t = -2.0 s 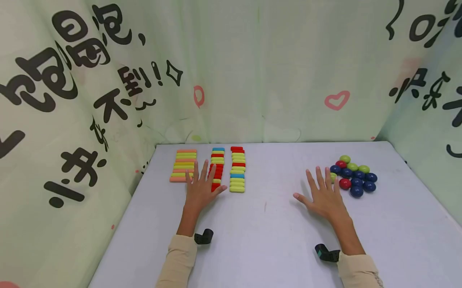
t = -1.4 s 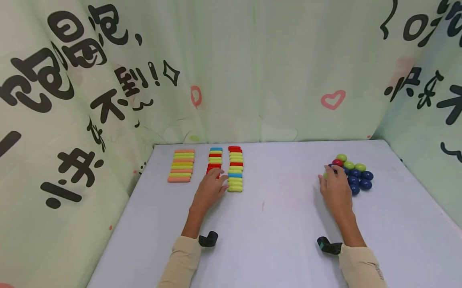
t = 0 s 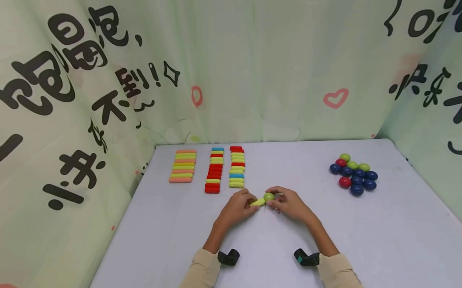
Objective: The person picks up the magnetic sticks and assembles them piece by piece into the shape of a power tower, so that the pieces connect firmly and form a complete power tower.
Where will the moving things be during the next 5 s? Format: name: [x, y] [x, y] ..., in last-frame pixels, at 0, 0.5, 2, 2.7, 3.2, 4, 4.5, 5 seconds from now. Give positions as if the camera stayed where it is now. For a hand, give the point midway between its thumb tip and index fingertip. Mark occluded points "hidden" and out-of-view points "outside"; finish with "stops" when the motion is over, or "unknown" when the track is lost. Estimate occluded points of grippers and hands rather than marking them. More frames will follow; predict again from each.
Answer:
green magnetic ball: [269, 198] [268, 195] [267, 194] [262, 198] [249, 194] [250, 194] [251, 196] [253, 197]
short yellow magnetic stick: [258, 203] [268, 208] [274, 207] [273, 208] [263, 195] stops
short yellow magnetic stick: [237, 186] [237, 186] [258, 201] [254, 205] [252, 208] [255, 208] [256, 208] [261, 208]
red magnetic ball: [345, 182] [345, 182] [345, 182] [329, 186] [318, 188] [276, 191] [277, 192] [275, 187]
left hand: [263, 203] [242, 186] [260, 201] [270, 197] [259, 192] [260, 192] [262, 197] [264, 203]
right hand: [272, 197] [272, 193] [279, 186] [339, 180] [316, 187] [279, 190] [319, 174] [359, 186]

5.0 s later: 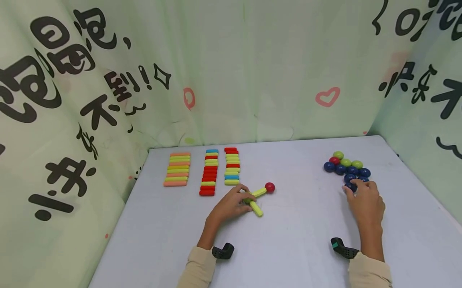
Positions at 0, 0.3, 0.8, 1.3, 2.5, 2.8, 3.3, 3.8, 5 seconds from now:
green magnetic ball: [248, 198] [250, 199] [252, 200] [253, 199] [275, 217] [278, 219] [279, 221] [276, 224] [271, 211]
short yellow magnetic stick: [259, 192] [258, 192] [261, 190] [259, 189] [262, 210] [264, 212] [265, 216] [263, 216] [263, 200]
short yellow magnetic stick: [256, 209] [258, 209] [264, 207] [268, 203] [278, 204] [277, 205] [276, 207] [274, 210] [276, 200]
red magnetic ball: [270, 187] [268, 186] [267, 184] [263, 181] [250, 204] [252, 208] hidden hidden [256, 189]
dark blue magnetic ball: [352, 186] [339, 189] [282, 205] [281, 205] [279, 192] [277, 192] [273, 194] [272, 195] [283, 189]
short yellow magnetic stick: [232, 182] [232, 182] [232, 182] [232, 182] [250, 188] [256, 193] [262, 200] [262, 201] [269, 189]
left hand: [260, 204] [261, 204] [266, 203] [262, 194] [256, 187] [263, 192] [268, 199] [268, 199] [217, 195]
right hand: [352, 183] [339, 187] [285, 204] [282, 205] [283, 190] [281, 189] [277, 191] [274, 194] [282, 187]

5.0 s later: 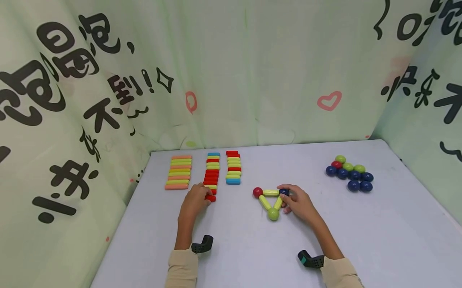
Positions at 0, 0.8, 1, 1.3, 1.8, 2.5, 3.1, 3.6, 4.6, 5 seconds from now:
green magnetic ball: [273, 214] [270, 219] [269, 220] [269, 219] [267, 221] [263, 213] hidden hidden [250, 207] [250, 206]
short yellow magnetic stick: [265, 203] [260, 208] [260, 208] [259, 208] [260, 208] [260, 201] hidden hidden [256, 195] [255, 195]
short yellow magnetic stick: [278, 204] [274, 207] [273, 207] [273, 207] [275, 210] [273, 205] [263, 211] [263, 209] stops
dark blue magnetic ball: [284, 193] [278, 197] [277, 197] [278, 197] [282, 202] [282, 197] [275, 206] stops
short red magnetic stick: [210, 198] [243, 186] [249, 190] [251, 190] [254, 189] [256, 182] [256, 180] [256, 181] [261, 178] [262, 177]
short red magnetic stick: [214, 192] [214, 192] [214, 192] [214, 192] [214, 192] [216, 196] [266, 195] [275, 199] [279, 198] [279, 197]
left hand: [218, 198] [250, 184] [257, 188] [258, 189] [241, 186] [225, 198] [272, 193] [280, 198] [218, 189] [218, 189]
right hand: [284, 191] [277, 197] [276, 198] [277, 198] [279, 204] [281, 196] [276, 206] [276, 206] [278, 203] [278, 203]

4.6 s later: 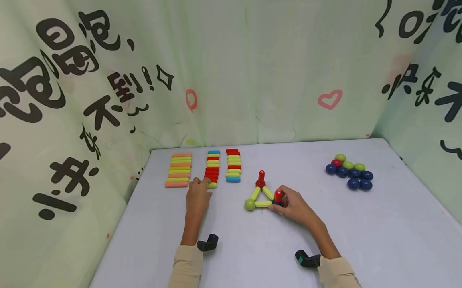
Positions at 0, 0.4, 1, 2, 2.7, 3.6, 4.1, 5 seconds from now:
short yellow magnetic stick: [212, 186] [210, 188] [241, 187] [250, 196] [251, 197] [250, 193] [252, 197] [254, 199]
dark blue magnetic ball: [353, 184] [353, 184] [353, 184] hidden [340, 187] [266, 167] [264, 169] [262, 169]
dark blue magnetic ball: [331, 170] [331, 170] [331, 170] [331, 170] [331, 170] [331, 170] [331, 170] [311, 176]
left hand: [218, 187] [218, 187] [248, 189] [258, 203] [261, 204] [259, 199] [262, 204] [264, 207]
right hand: [278, 201] [278, 201] [278, 201] [336, 175] [340, 185] [271, 166] [306, 161] [313, 173]

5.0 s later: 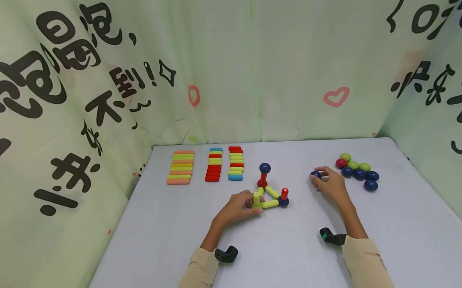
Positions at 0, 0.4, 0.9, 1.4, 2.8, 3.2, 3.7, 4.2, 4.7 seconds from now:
green magnetic ball: [257, 206] [255, 199] [255, 198] [255, 198] [279, 207] [287, 210] [292, 203] [290, 199] [290, 198]
short yellow magnetic stick: [260, 192] [261, 187] [261, 187] [261, 187] [271, 194] [276, 200] stops
short yellow magnetic stick: [270, 204] [269, 199] [269, 198] [269, 199] [286, 194] [289, 194] [285, 190] [281, 188] [281, 188]
red magnetic ball: [262, 184] [265, 179] [265, 178] [265, 179] [264, 184] [265, 191] [264, 196] stops
dark blue magnetic ball: [284, 202] [282, 199] [282, 199] [282, 199] [290, 186] [290, 186] [280, 180] [274, 178] [274, 178]
short red magnetic stick: [263, 177] [266, 173] [266, 172] [267, 172] [265, 177] [266, 185] [264, 189] stops
short red magnetic stick: [284, 194] [284, 191] [283, 192] [283, 192] [292, 180] [292, 180] [282, 174] [276, 172] [275, 172]
short yellow magnetic stick: [256, 198] [255, 191] [255, 190] [254, 190] [279, 198] [288, 202] [293, 196] stops
dark blue magnetic ball: [265, 168] [268, 164] [269, 163] [269, 163] [266, 167] [267, 175] [264, 180] stops
dark blue magnetic ball: [315, 176] [298, 177] [284, 182] [284, 183] [294, 171] [293, 172] [284, 165] [277, 165] [277, 164]
dark blue magnetic ball: [347, 172] [347, 172] [347, 172] [347, 172] hidden [340, 177] [309, 179] [293, 185] [293, 185]
left hand: [266, 206] [264, 196] [263, 194] [262, 193] [269, 183] [273, 189] [273, 193] [272, 193] [232, 180]
right hand: [317, 173] [301, 175] [288, 181] [285, 192] [343, 169] [340, 175] [309, 177] [295, 184] [296, 198]

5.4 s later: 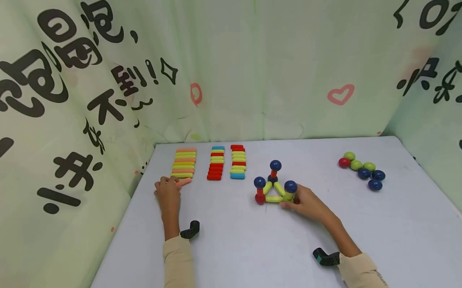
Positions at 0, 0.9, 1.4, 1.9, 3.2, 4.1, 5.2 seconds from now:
green magnetic ball: [287, 199] [279, 204] [279, 204] [279, 204] [286, 201] [280, 191] [271, 192]
short yellow magnetic stick: [274, 199] [265, 205] [265, 205] [265, 205] [277, 212] hidden [273, 202]
short yellow magnetic stick: [279, 189] [271, 193] [270, 194] [270, 194] [273, 200] [271, 195] [264, 195]
red magnetic ball: [260, 198] [252, 205] [252, 206] [252, 207] [267, 223] [276, 218] [276, 218]
dark blue magnetic ball: [272, 179] [263, 184] [264, 185] [265, 186] [256, 197] [254, 199] [249, 205]
short yellow magnetic stick: [268, 187] [259, 192] [259, 194] hidden [260, 209] [264, 208] [261, 210]
short red magnetic stick: [260, 191] [251, 199] [251, 200] [252, 200] [268, 218] [277, 213] [277, 213]
short red magnetic stick: [274, 174] [264, 179] [264, 179] hidden [257, 190] [255, 191] [249, 199]
short yellow magnetic stick: [289, 194] [280, 200] [280, 200] [280, 200] [288, 199] [283, 187] [274, 186]
dark blue magnetic ball: [260, 182] [250, 189] [251, 192] [251, 192] [269, 210] [280, 205] [279, 205]
dark blue magnetic ball: [275, 166] [265, 170] [265, 171] [268, 171] [260, 181] [257, 182] [250, 189]
dark blue magnetic ball: [290, 186] [282, 191] [282, 192] [281, 192] [292, 192] [287, 179] [278, 178]
long orange magnetic stick: [183, 182] [250, 176] [257, 181] [261, 184] [262, 197] [266, 200] [264, 203]
long yellow magnetic stick: [182, 176] [182, 176] [182, 176] [182, 176] [183, 175] [201, 170] [259, 183]
left hand: [186, 183] [255, 182] [260, 184] [262, 188] [197, 174] [211, 170] [260, 184]
right hand: [289, 200] [281, 205] [281, 205] [281, 204] [285, 201] [287, 190] [282, 203]

